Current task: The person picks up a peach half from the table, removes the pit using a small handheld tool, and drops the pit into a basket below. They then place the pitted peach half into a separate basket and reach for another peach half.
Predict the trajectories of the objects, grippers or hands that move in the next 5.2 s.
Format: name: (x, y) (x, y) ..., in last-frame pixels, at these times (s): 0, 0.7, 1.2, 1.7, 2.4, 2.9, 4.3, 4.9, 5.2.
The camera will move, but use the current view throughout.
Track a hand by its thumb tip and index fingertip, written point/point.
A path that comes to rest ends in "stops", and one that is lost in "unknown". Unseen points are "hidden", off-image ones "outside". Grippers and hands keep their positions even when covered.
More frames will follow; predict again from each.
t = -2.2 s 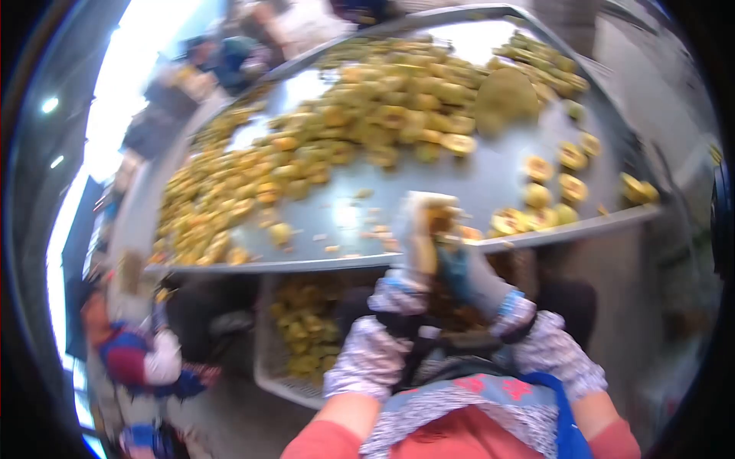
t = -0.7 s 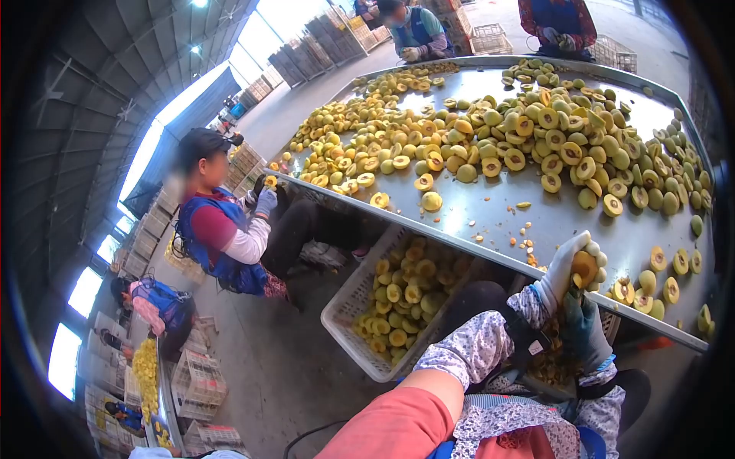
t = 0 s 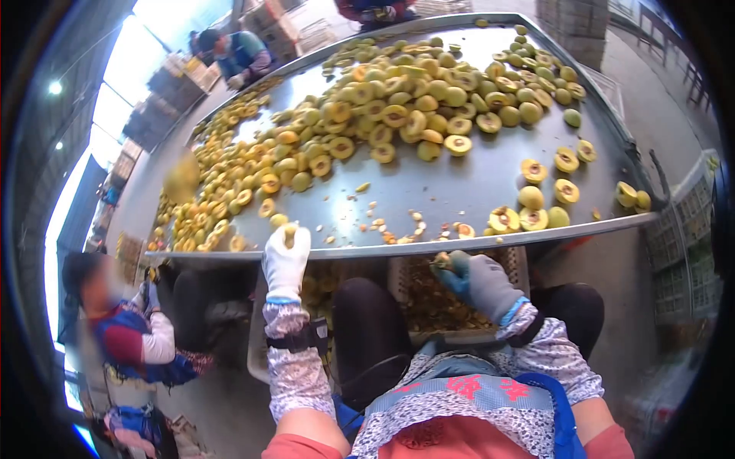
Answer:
metal loop pitting tool: (442, 262) (443, 252) (448, 220) (445, 234) (425, 266) (412, 273) (450, 215) (448, 228) (453, 225)
yellow peach half: (428, 150) (431, 160) (436, 207) (443, 211) (411, 221) (330, 253) hidden hidden hidden
yellow peach half: (457, 145) (457, 145) (457, 145) (457, 145) (457, 145) (457, 145) (434, 200) (443, 202) (442, 209)
left hand: (307, 231)/(303, 228) (440, 176)/(434, 160) (422, 182)/(446, 181) (432, 193)/(449, 201) (379, 191)/(410, 199) (298, 232)/(320, 229) (418, 178)/(443, 180) (415, 185)/(446, 184) (420, 186)/(439, 195)
right hand: (443, 272)/(452, 268) (444, 265)/(448, 258) (443, 228)/(441, 227) (450, 229)/(432, 235) (424, 278)/(426, 284) (411, 283)/(413, 282) (446, 228)/(446, 228) (455, 227)/(442, 229) (444, 235)/(438, 227)

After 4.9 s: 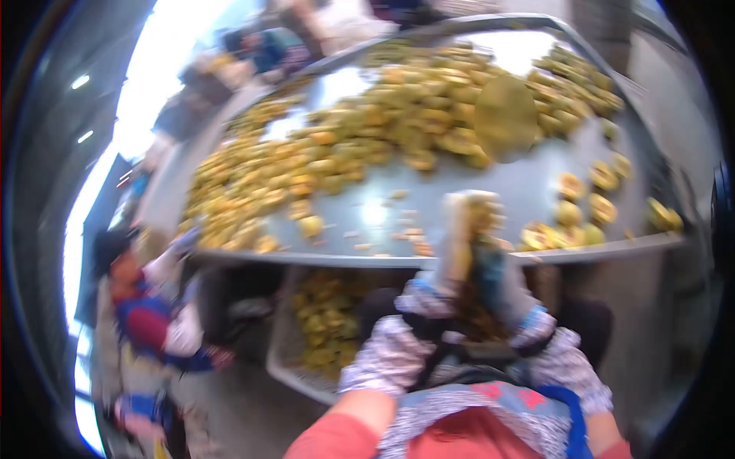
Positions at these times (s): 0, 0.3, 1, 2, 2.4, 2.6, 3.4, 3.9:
metal loop pitting tool: (482, 241) (488, 238) hidden (489, 264) (491, 252) (502, 227) (563, 203) (496, 225)
yellow peach half: (480, 216) (475, 226) (475, 263) hidden hidden hidden hidden hidden
yellow peach half: (479, 157) (479, 157) (479, 157) (485, 155) (467, 165) (491, 203) (520, 201) (477, 214)
left hand: (452, 197)/(484, 198) (458, 198)/(477, 209) (485, 240)/(489, 252) (495, 166)/(485, 140) (478, 176)/(470, 162) (466, 187)/(462, 178) (525, 199)/(527, 186) (452, 185)/(482, 186)
right hand: (489, 240)/(476, 241) (478, 247)/(472, 238) (457, 302)/(460, 299) (486, 276)/(491, 272) (488, 265)/(490, 261) (494, 241)/(490, 248) (554, 209)/(539, 224) (483, 239)/(483, 237)

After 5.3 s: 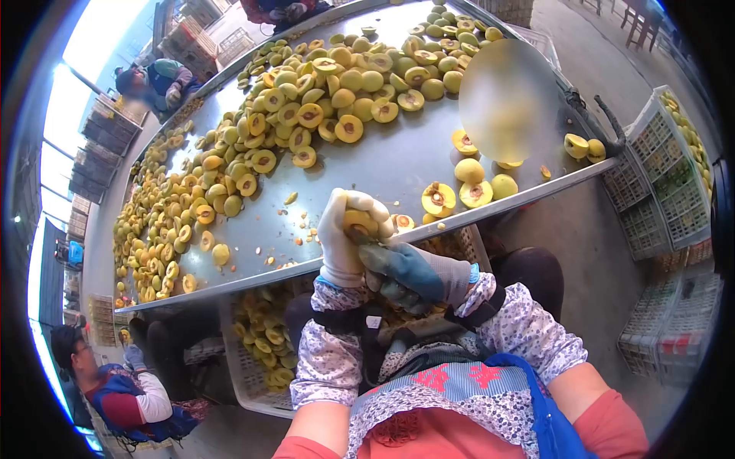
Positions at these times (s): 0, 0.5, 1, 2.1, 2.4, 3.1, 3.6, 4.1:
metal loop pitting tool: (361, 233) (380, 269) (390, 256) (367, 229) (361, 238) (366, 243) (365, 245) (384, 259)
yellow peach half: (359, 221) (222, 246) hidden hidden hidden hidden hidden hidden
yellow peach half: (303, 157) (303, 157) (307, 154) (358, 215) (365, 226) (372, 231) (361, 228) (230, 206)
left hand: (340, 190)/(367, 204) (238, 234)/(225, 231) (315, 161)/(298, 147) (333, 187)/(361, 195) (351, 190)/(374, 218) (361, 196)/(383, 219) (329, 190)/(358, 214) (236, 229)/(232, 227)
right hand: (366, 255)/(375, 285) (388, 283)/(398, 276) (392, 268)/(405, 265) (360, 240)/(361, 250) (365, 253)/(369, 279) (372, 261)/(380, 289) (366, 261)/(375, 287) (382, 267)/(391, 267)

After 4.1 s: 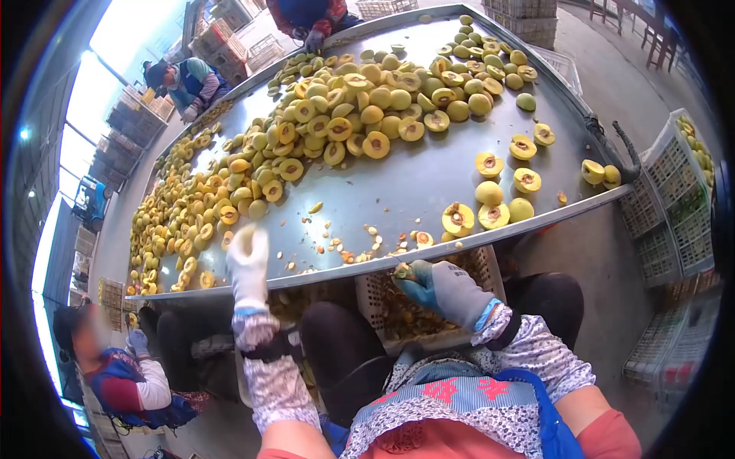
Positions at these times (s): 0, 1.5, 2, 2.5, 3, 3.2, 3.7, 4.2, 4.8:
metal loop pitting tool: (402, 272) (396, 230) (392, 242) (390, 243) (393, 258) (390, 252) (416, 298) (404, 260) (400, 229)
yellow peach half: (334, 153) (388, 217) (386, 224) (389, 227) (402, 245) (392, 241) (288, 270) hidden hidden
yellow peach half: hidden (342, 161) (342, 161) (342, 161) (342, 161) (342, 161) (342, 161) (344, 152) (383, 217)
left hand: (261, 232)/(258, 230) (363, 199)/(386, 192) (364, 203)/(388, 200) (374, 204)/(400, 211) (393, 219)/(411, 235) (384, 215)/(407, 228) (272, 249)/(280, 245) (353, 162)/(337, 147) (360, 192)/(380, 190)
right hand: (400, 280)/(408, 281) (389, 240)/(389, 244) (387, 251)/(383, 261) (390, 248)/(394, 281) (389, 263)/(402, 294) (392, 262)/(402, 298) (415, 308)/(424, 303) (402, 271)/(410, 266) (395, 242)/(398, 245)

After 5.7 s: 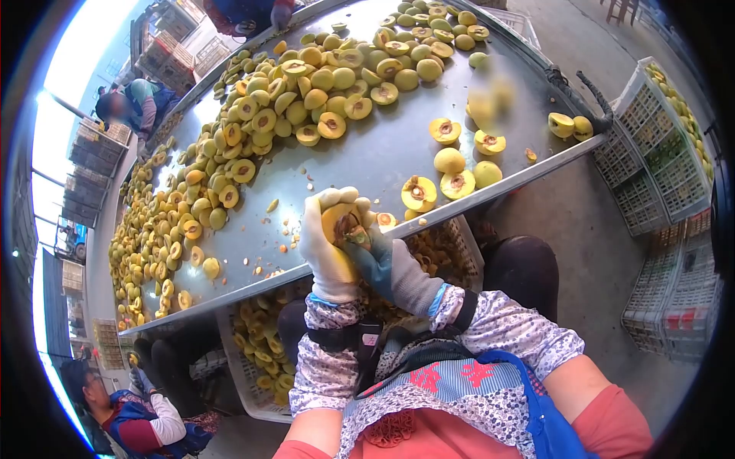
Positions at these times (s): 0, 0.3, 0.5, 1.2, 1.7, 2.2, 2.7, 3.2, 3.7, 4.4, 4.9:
metal loop pitting tool: (355, 235) (353, 240) (351, 245) (347, 243) (347, 242) (345, 248) (346, 246) (350, 246) (371, 285) (384, 250) (428, 206)
yellow peach half: (341, 224) (341, 225) (343, 228) (346, 230) (346, 226) (348, 234) (340, 232) (351, 235) (299, 248) (236, 197) hidden
yellow peach half: (444, 130) (444, 130) (444, 130) (444, 130) (444, 130) (444, 130) (444, 130) (444, 130) (444, 130) (444, 130) (483, 105)
left hand: (314, 198)/(336, 195) (316, 202)/(339, 200) (321, 205)/(343, 204) (336, 206)/(352, 213) (329, 204)/(351, 209) (338, 210)/(357, 221) (325, 204)/(341, 215) (331, 198)/(352, 214) (274, 220)/(287, 226) (251, 199)/(243, 189) (491, 141)/(501, 113)
right hand: (347, 246)/(351, 236) (347, 252)/(345, 249) (343, 257)/(339, 254) (349, 246)/(361, 277) (347, 253)/(350, 275) (352, 256)/(359, 285) (346, 261)/(356, 292) (351, 262)/(363, 294) (379, 299)/(386, 292) (381, 264)/(388, 258) (413, 228)/(419, 212)

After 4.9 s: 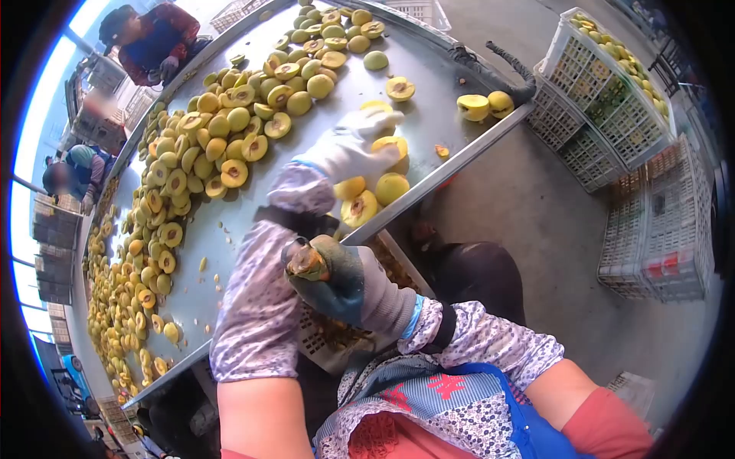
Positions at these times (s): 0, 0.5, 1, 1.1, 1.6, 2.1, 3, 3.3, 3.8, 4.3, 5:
metal loop pitting tool: (304, 259) (296, 231) (260, 273) (254, 278) (262, 284) (264, 290) (269, 294) (253, 308) (256, 305) (300, 321) (258, 277)
yellow peach half: (376, 111) (256, 211) (242, 267) (239, 269) (247, 274) (249, 278) (256, 282) (259, 291) (258, 285) (165, 337) hidden
yellow peach half: (390, 149) (307, 193) stops
yellow peach half: (350, 186) hidden hidden hidden hidden hidden hidden hidden hidden (238, 281) (243, 271)
yellow peach half: (359, 208) (223, 258) (223, 258) (223, 258) (223, 258) (223, 258) (223, 258) (223, 258) (223, 258) (223, 258) hidden
left hand: (385, 152)/(392, 117) (263, 201)/(254, 182) (193, 266)/(221, 246) (191, 266)/(218, 246) (206, 268)/(226, 257) (207, 271)/(232, 261) (218, 269)/(242, 269) (225, 271)/(254, 280) (228, 267)/(257, 272) (178, 329)/(166, 329) (220, 254)/(224, 246)
right hand: (293, 287)/(297, 268) (286, 260)/(286, 249) (255, 290)/(262, 282) (249, 294)/(258, 283) (256, 295)/(263, 299) (256, 301)/(266, 304) (264, 308)/(269, 308) (250, 316)/(276, 336) (263, 323)/(289, 350) (300, 334)/(315, 325) (257, 297)/(272, 290)

